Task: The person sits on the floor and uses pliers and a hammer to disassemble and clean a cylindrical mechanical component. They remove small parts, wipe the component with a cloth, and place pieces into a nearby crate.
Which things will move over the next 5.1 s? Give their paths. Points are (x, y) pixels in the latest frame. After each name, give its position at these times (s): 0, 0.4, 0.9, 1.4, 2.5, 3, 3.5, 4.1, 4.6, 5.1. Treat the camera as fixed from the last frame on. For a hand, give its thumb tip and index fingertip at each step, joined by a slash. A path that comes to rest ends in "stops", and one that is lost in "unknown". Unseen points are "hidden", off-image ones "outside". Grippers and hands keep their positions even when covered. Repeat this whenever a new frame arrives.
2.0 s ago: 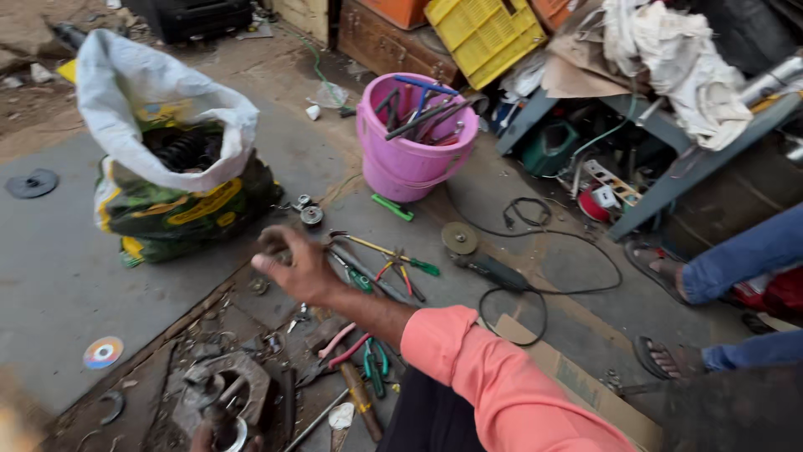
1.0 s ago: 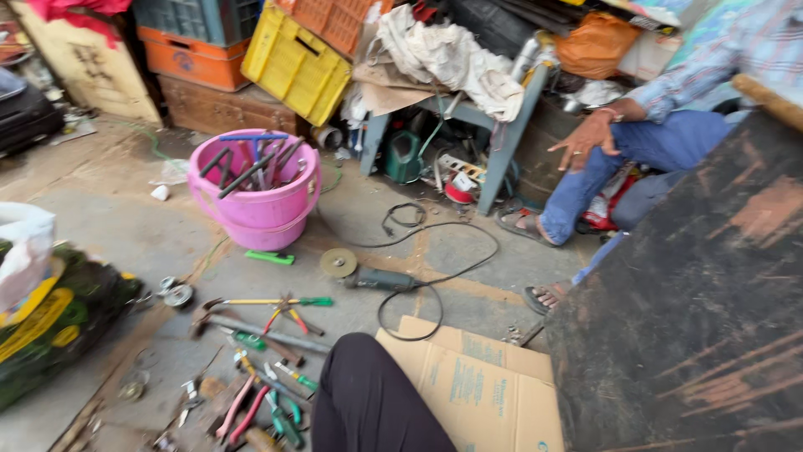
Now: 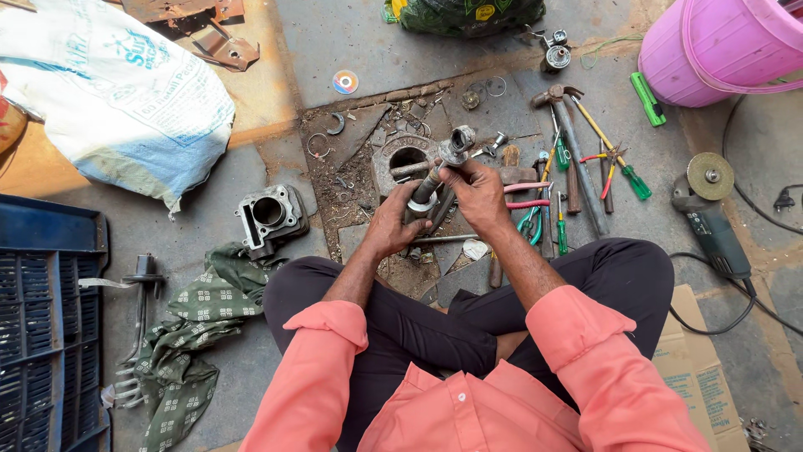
shock absorber with chrome sleeve: (427, 191) (427, 193) (431, 198) (445, 186) (421, 167) (428, 172) (431, 177) (430, 175) (438, 173) (448, 174)
left hand: (431, 226)/(421, 182) (434, 225)/(418, 179) (430, 230)/(422, 186) (438, 226)/(422, 189) (390, 187)/(424, 206) (416, 208)/(431, 210) (427, 216)/(439, 208) (434, 239)/(439, 207) (408, 231)/(428, 202) (409, 208)/(430, 195)
right hand: (440, 174)/(438, 167) (441, 170)/(441, 165) (463, 161)/(456, 158) (483, 147)/(476, 148) (454, 170)/(456, 155) (446, 167)/(427, 177) (450, 167)/(430, 172) (450, 176)/(435, 172) (451, 181)/(440, 167) (458, 181)/(452, 163)

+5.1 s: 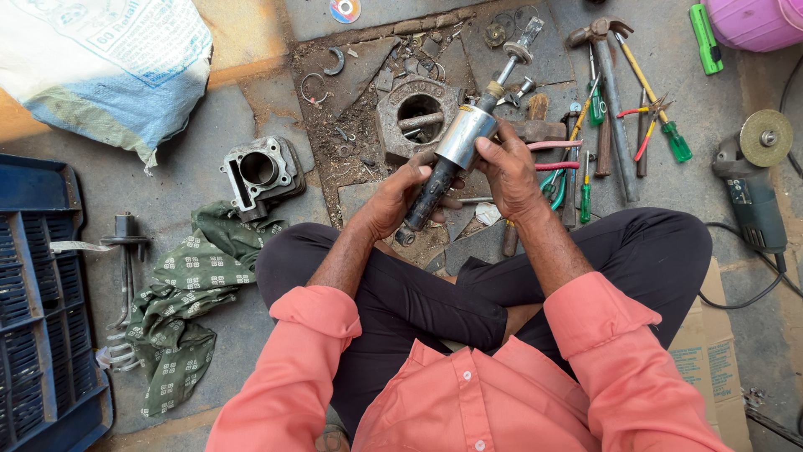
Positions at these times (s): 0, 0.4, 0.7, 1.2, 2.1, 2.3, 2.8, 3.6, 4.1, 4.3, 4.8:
shock absorber with chrome sleeve: (469, 129) (463, 136) (454, 147) (455, 152) (462, 153) (460, 155) (453, 154) (428, 145) (439, 155) stops
left hand: (422, 170)/(445, 152) (421, 168)/(425, 142) (441, 183)/(429, 142) (445, 187)/(436, 148) (451, 200)/(438, 151) (450, 198)/(436, 151) (450, 196)/(424, 150) (422, 174)/(397, 133) (425, 176)/(405, 134) (426, 184)/(409, 139) (425, 192)/(413, 142)
right hand: (482, 141)/(475, 116) (457, 168)/(471, 119) (436, 190)/(455, 135) (465, 144)/(463, 135) (501, 125)/(491, 110) (499, 119)/(490, 111) (490, 118)/(477, 115) (573, 111)/(554, 96) (567, 104)/(552, 106) (568, 105)/(555, 102) (563, 120)/(555, 105)

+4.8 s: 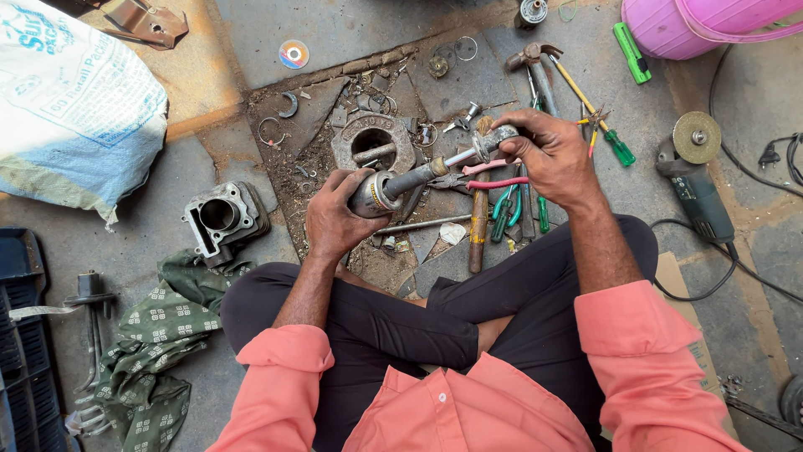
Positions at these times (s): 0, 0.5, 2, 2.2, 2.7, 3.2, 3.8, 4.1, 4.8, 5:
shock absorber with chrome sleeve: (395, 186) (398, 189) (395, 195) (394, 196) (395, 200) (395, 202) (401, 209) (402, 203) (407, 209) (399, 205)
left hand: (390, 216)/(372, 171) (390, 216)/(374, 171) (380, 225)/(371, 179) (378, 227)/(371, 179) (382, 229)/(371, 190) (384, 228)/(375, 187) (386, 227)/(370, 183) (388, 223)/(370, 181) stops
right hand: (505, 137)/(496, 123) (508, 158)/(503, 139) (523, 172)/(522, 136) (505, 171)/(503, 185) (507, 186)/(501, 153) (513, 199)/(505, 184) (501, 213)/(505, 229) (520, 218)/(514, 192) (514, 232)/(525, 214) (525, 215)/(524, 197)

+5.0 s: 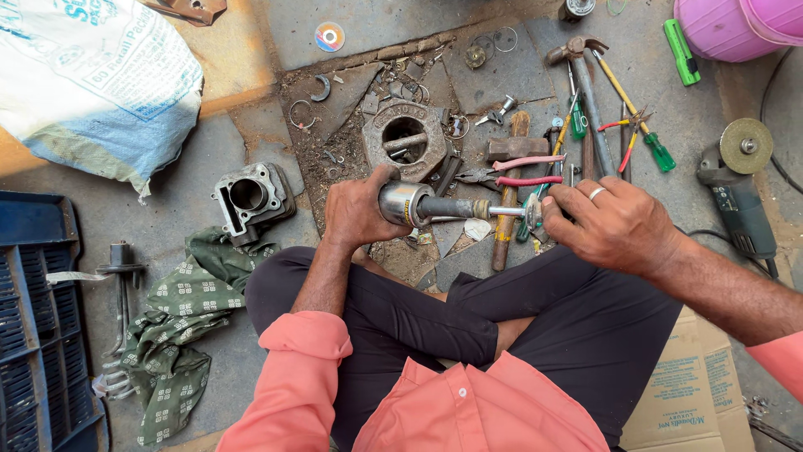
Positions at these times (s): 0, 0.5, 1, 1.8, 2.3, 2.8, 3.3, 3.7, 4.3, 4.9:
shock absorber with chrome sleeve: (424, 206) (423, 208) (422, 207) (420, 201) (420, 203) (418, 201) (415, 199) (395, 184) (381, 174) (381, 165)
left hand: (410, 224)/(397, 174) (408, 225)/(392, 176) (408, 228)/(391, 179) (402, 227)/(389, 179) (401, 229)/(389, 180) (398, 228)/(385, 181) (396, 213)/(380, 176) (373, 193)/(359, 148) (349, 186)/(347, 139) (353, 176)/(350, 134)
right hand: (554, 225)/(554, 205) (542, 227)/(551, 226) (546, 208)/(541, 218) (542, 203)/(537, 214) (550, 207)/(536, 181) (529, 209)/(536, 186) (529, 185)/(526, 203) (509, 183)/(495, 208) (492, 184)/(481, 205) (479, 191)/(480, 182)

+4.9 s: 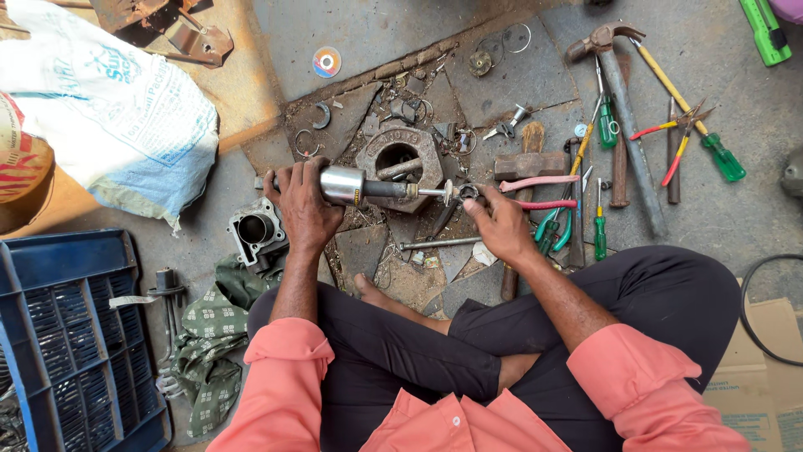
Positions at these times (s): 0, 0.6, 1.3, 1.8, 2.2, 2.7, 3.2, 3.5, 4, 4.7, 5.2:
shock absorber with chrome sleeve: (359, 187) (349, 170) (360, 115) (436, 30) (448, 18) (434, 19) (437, 37) stops
small silver flanged metal part: (513, 121) (513, 121) (513, 121) (513, 121) (513, 121) (513, 121) (513, 121) (513, 121) (475, 211) (495, 226) (503, 231)
left hand: (336, 199)/(325, 162) (325, 179)/(316, 142) (331, 124)/(324, 85) (404, 41)/outside (412, 19)/outside (396, 29)/outside (368, 114)/(371, 55) (377, 210)/(370, 176) (454, 234)/(449, 204) (450, 242)/(453, 229) (458, 243)/(457, 228)
right hand: (468, 204)/(474, 193) (450, 229)/(462, 176) (456, 221)/(475, 183) (446, 233)/(455, 197) (446, 233)/(453, 201) (449, 237)/(455, 207) (496, 164)/(494, 150) (534, 112)/(538, 103) (462, 222)/(452, 214) (424, 259)/(436, 229) (419, 255)/(437, 233)

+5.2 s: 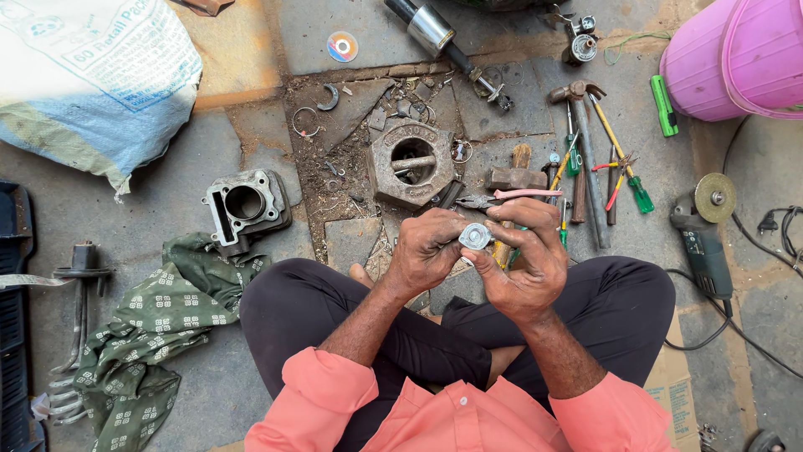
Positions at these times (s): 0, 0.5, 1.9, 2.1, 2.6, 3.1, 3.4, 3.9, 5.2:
small silver flanged metal part: (474, 236) (475, 216) (428, 205) (423, 206) (413, 193) (421, 197) (426, 200) (429, 203) (415, 216)
pliers with pink and red handles: (504, 202) (504, 202) (504, 202) (502, 206) (507, 213) (472, 268) (472, 267) (476, 268) (462, 278)
left hand: (475, 242)/(477, 227) (470, 236)/(484, 200) (439, 212)/(437, 204) (432, 203)/(434, 201) (408, 182)/(421, 187) (421, 185)/(431, 190) (429, 189)/(432, 195) (441, 194)/(443, 197) (434, 194)/(435, 207)
right hand: (462, 249)/(486, 229) (482, 220)/(487, 203) (567, 193)/(578, 177) (507, 221)/(528, 187) (505, 228)/(520, 227) (475, 295)/(460, 294) (475, 294)/(461, 298) (480, 297)/(468, 305) (456, 299)/(459, 287)

